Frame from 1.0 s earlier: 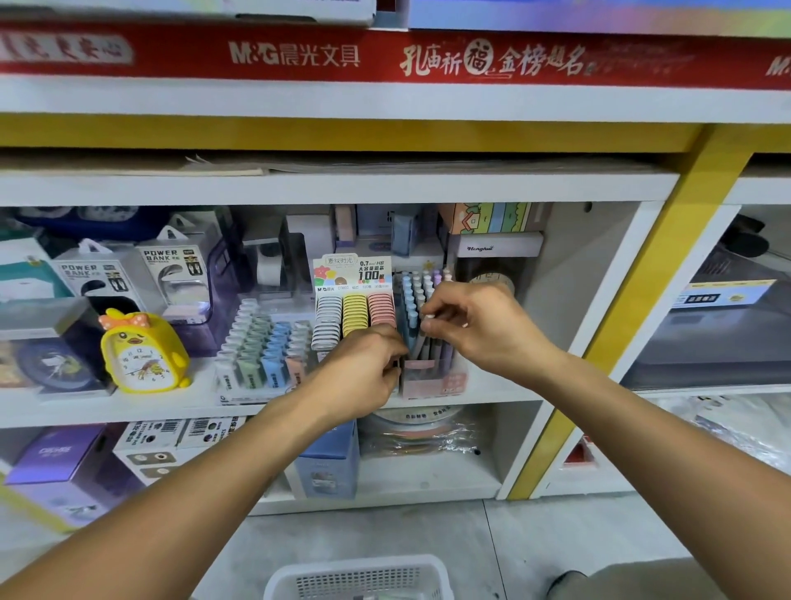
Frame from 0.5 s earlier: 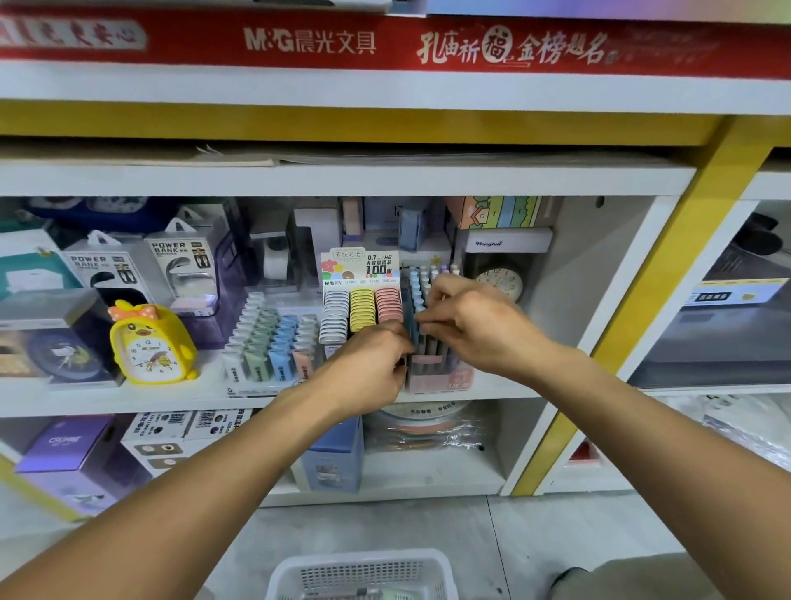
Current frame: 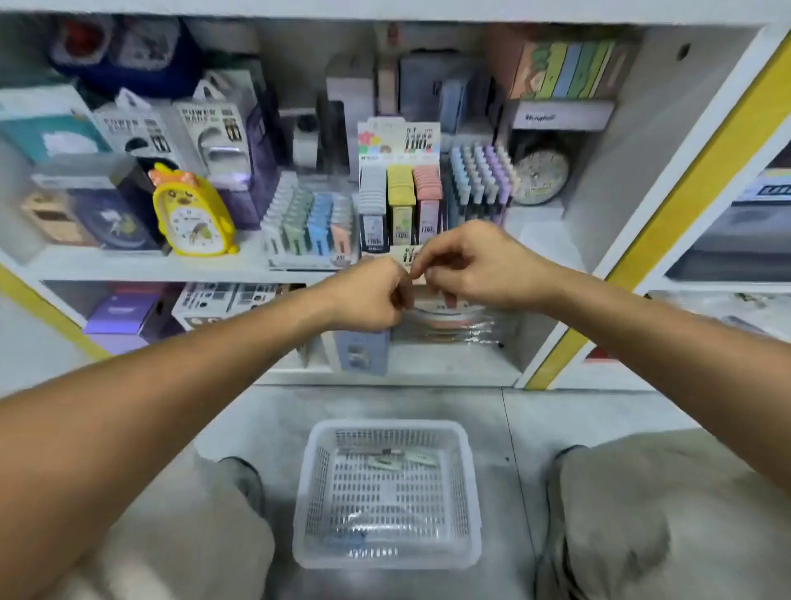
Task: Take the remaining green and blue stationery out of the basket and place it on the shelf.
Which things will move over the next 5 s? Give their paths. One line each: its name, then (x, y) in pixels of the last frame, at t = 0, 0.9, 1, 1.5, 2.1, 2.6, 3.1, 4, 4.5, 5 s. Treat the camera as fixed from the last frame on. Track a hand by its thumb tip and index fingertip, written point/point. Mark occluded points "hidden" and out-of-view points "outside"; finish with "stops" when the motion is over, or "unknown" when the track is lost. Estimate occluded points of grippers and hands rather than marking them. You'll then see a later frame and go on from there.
purple pen: (368, 450) (368, 450) (368, 450) (368, 450) (391, 453) (413, 344) (456, 260) (512, 199) hidden hidden
green eraser stick: (384, 463) (384, 463) (384, 463) (385, 461) (398, 464) (407, 323) (453, 220) (451, 194) (425, 157) (326, 144)
green eraser stick: (421, 458) hidden hidden hidden hidden (412, 359) (453, 264) (445, 211) (384, 163) (242, 117)
blue eraser stick: (350, 538) hidden hidden hidden (378, 456) (400, 336) (465, 203) (459, 156) (407, 106) (223, 47)
left hand: (385, 319)/(399, 322) (345, 530)/(358, 523) (359, 520)/(363, 515) (363, 452)/(367, 470) (378, 473)/(375, 467) (434, 331)/(426, 349) (475, 237)/(472, 264) (463, 217)/(452, 213) (434, 193)/(421, 181) (308, 134)/(297, 139)
right hand: (433, 291)/(411, 299) (429, 471)/(417, 452) (420, 467)/(416, 459) (386, 466)/(386, 456) (401, 473)/(404, 475) (424, 359)/(425, 352) (476, 180)/(472, 176) (517, 171)/(526, 172) (424, 157)/(432, 149) (339, 153)/(319, 131)

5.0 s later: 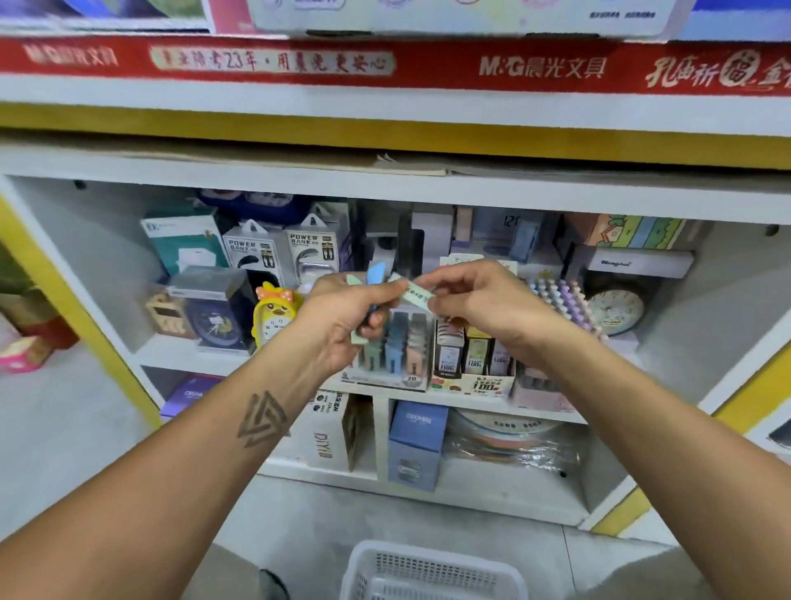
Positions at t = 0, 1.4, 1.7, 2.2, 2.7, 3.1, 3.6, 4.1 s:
green eraser stick: (357, 287) (316, 328) (329, 329) (320, 335) (333, 312) (344, 307) (365, 294) (381, 284)
blue eraser stick: (376, 276) (324, 306) (345, 298) (405, 281) hidden hidden hidden hidden
left hand: (404, 291)/(393, 293) (324, 300)/(339, 300) (340, 305)/(354, 302) (340, 296)/(345, 299) (334, 289)/(344, 290) (340, 279)/(341, 284) (355, 270)/(356, 275) (381, 353)/(383, 311)
right hand: (429, 308)/(413, 289) (395, 297)/(382, 297) (344, 260)/(345, 269) (406, 265)/(403, 260) (402, 298)/(394, 295) (401, 296)/(396, 297) (357, 288)/(352, 280) (394, 276)/(388, 274)

